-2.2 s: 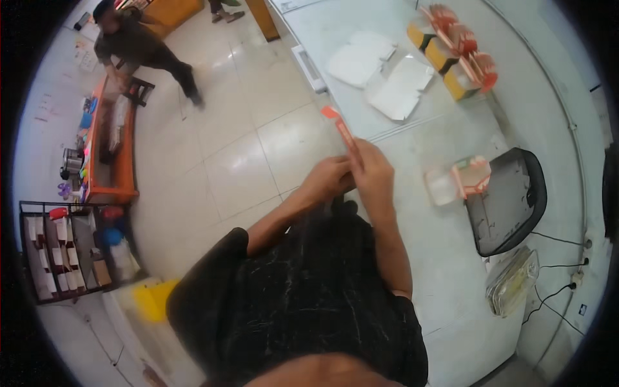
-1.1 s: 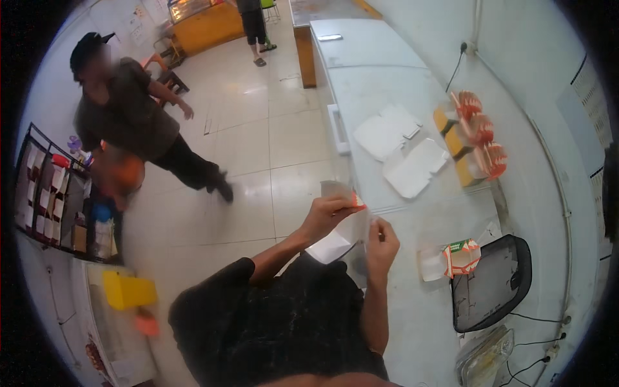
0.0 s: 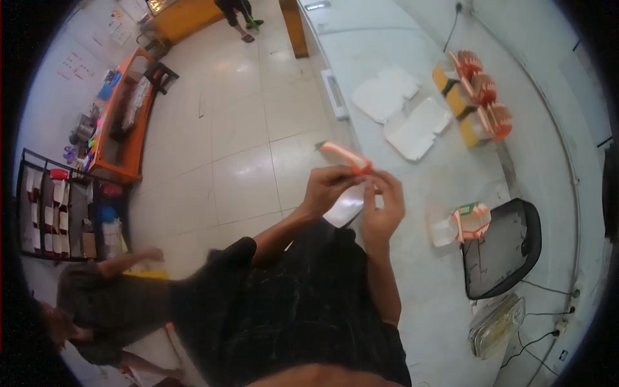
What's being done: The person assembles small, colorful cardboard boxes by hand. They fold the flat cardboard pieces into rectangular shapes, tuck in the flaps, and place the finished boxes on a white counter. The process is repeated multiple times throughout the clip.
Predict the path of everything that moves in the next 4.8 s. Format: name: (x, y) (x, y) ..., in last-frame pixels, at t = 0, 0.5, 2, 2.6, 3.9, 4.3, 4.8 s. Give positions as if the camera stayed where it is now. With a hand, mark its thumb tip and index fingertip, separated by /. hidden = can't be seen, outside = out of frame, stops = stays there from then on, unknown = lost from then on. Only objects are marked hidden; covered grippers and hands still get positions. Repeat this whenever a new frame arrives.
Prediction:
orange, green and yellow cardboard food box: (348, 184) (345, 189) (343, 193) (346, 178) (364, 153) (363, 148) (364, 141)
right hand: (369, 182)/(372, 175) (371, 179)/(374, 173) (369, 185)/(369, 179) (366, 187)/(368, 179) (382, 181)/(374, 178) (379, 185)/(379, 180) (377, 184)/(383, 174)

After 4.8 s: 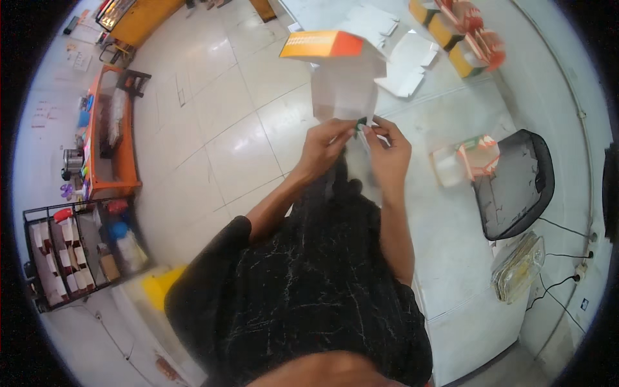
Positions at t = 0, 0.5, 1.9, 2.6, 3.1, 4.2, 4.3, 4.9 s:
orange, green and yellow cardboard food box: (344, 85) (326, 91) (367, 91) (348, 142) (347, 122) stops
left hand: (351, 132)/(356, 125) (349, 133)/(352, 120) (337, 135)/(332, 133) (365, 149)/(363, 130) (354, 133)/(354, 128) (360, 126)/(362, 120) stops
right hand: (368, 128)/(373, 117) (361, 129)/(364, 117) (402, 103)/(392, 102) (372, 126)/(374, 122) stops

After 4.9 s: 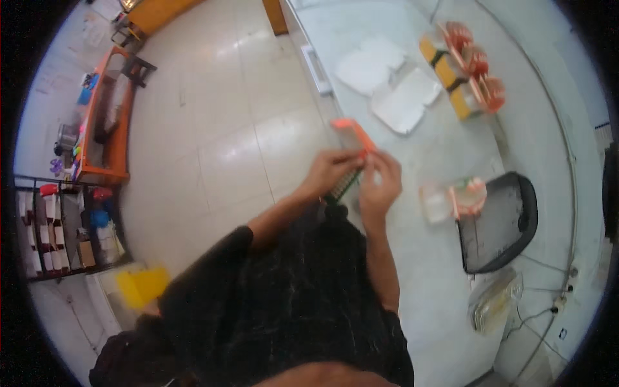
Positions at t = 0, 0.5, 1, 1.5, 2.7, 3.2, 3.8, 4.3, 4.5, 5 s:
orange, green and yellow cardboard food box: (351, 153) (350, 148) (345, 126) (331, 94) (310, 62) (309, 60) (305, 61) (313, 54) (315, 50) (352, 59)
left hand: (359, 162)/(360, 155) (354, 155)/(358, 151) (350, 131)/(355, 131) (344, 104)/(346, 105) (318, 58)/(321, 52) (318, 59)/(320, 57) (315, 59)/(320, 57) (316, 60)/(323, 57) (317, 60)/(323, 57) (317, 77)/(319, 77)
right hand: (371, 159)/(372, 155) (364, 157)/(366, 151) (353, 137)/(355, 133) (347, 83)/(349, 69) (327, 48)/(329, 46) (321, 46)/(322, 43) (318, 51)/(317, 46) (318, 57)/(319, 48) (311, 66)/(315, 54) (399, 66)/(384, 60)

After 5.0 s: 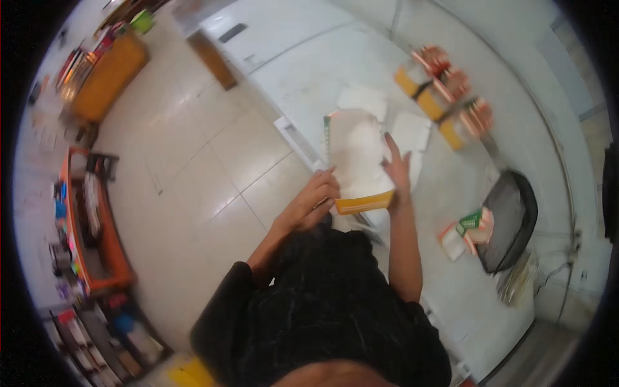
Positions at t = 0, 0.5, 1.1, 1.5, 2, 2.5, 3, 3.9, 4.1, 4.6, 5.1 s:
orange, green and yellow cardboard food box: (358, 160) (426, 242) (455, 309) (471, 330) (474, 300) (466, 285) (475, 244) (475, 233) (476, 232) (473, 229) (467, 230)
left hand: (334, 202)/(336, 201) (369, 204)/(369, 202) (455, 225)/(455, 216) (458, 270)/(456, 262) (456, 253)/(451, 242) (433, 252)/(432, 248) (450, 217)/(453, 211) (445, 219)/(448, 208) (448, 212)/(452, 202) (448, 203)/(448, 196) (443, 208)/(441, 206)
right hand: (405, 149)/(383, 137) (412, 203)/(410, 203) (461, 270)/(452, 268) (479, 308)/(478, 300) (465, 276)/(454, 270) (440, 274)/(441, 268) (464, 233)/(465, 232) (471, 222)/(466, 231) (471, 226)/(469, 230) (470, 228)/(467, 228) (462, 233)/(463, 234)

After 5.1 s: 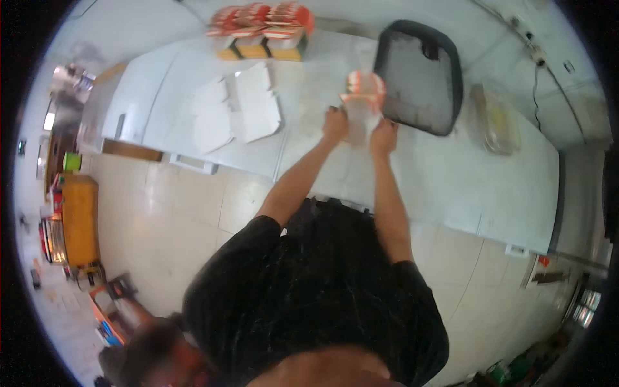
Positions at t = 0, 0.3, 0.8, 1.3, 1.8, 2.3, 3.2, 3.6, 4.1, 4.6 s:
orange, green and yellow cardboard food box: (254, 102) (254, 102) (248, 101) (257, 97) (257, 95) (259, 103) (240, 115) (250, 116) (157, 96) (135, 114)
left hand: (343, 114)/(342, 113) (359, 123)/(351, 113) (292, 127)/(282, 108) (264, 141)/(262, 122) (259, 117)/(260, 112) (269, 118)/(274, 118) (246, 123)/(249, 119) (250, 132)/(253, 126) (184, 116)/(188, 111) (185, 135)/(182, 135)
right hand: (381, 120)/(385, 119) (379, 129)/(384, 122) (386, 152)/(394, 146) (355, 172)/(360, 167) (333, 168)/(340, 166) (287, 183)/(294, 181) (280, 147)/(282, 145) (267, 137)/(278, 134) (273, 120)/(294, 113) (193, 116)/(196, 115)

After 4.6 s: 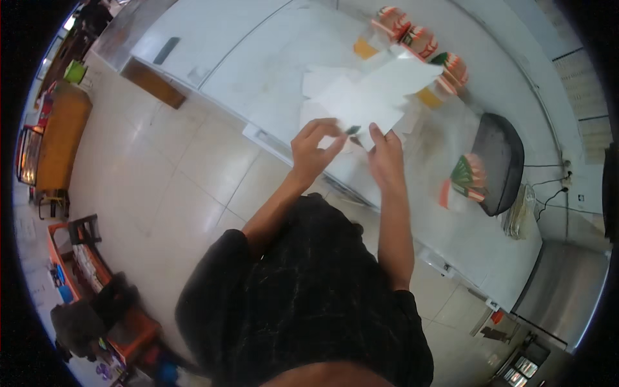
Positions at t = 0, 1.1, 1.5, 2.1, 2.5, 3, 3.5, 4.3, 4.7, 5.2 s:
orange, green and yellow cardboard food box: (379, 95) (345, 103) (345, 101) (324, 83) (351, 103) (325, 135) (335, 144) (319, 158) (315, 158) (322, 160)
left hand: (342, 134)/(337, 132) (349, 147)/(348, 139) (348, 148)/(351, 140) (339, 139)/(345, 134) (348, 167)/(350, 159) (329, 132)/(334, 135) (339, 149)/(344, 145) (342, 157)/(340, 142) (343, 156)/(343, 140) (348, 161)/(348, 143)
right hand: (374, 124)/(365, 120) (366, 144)/(367, 144) (365, 148)/(367, 147) (340, 157)/(339, 150) (344, 143)/(372, 120) (356, 156)/(351, 138) (360, 152)/(360, 151) (363, 158)/(367, 155) (361, 161)/(363, 158) (373, 163)/(376, 159)

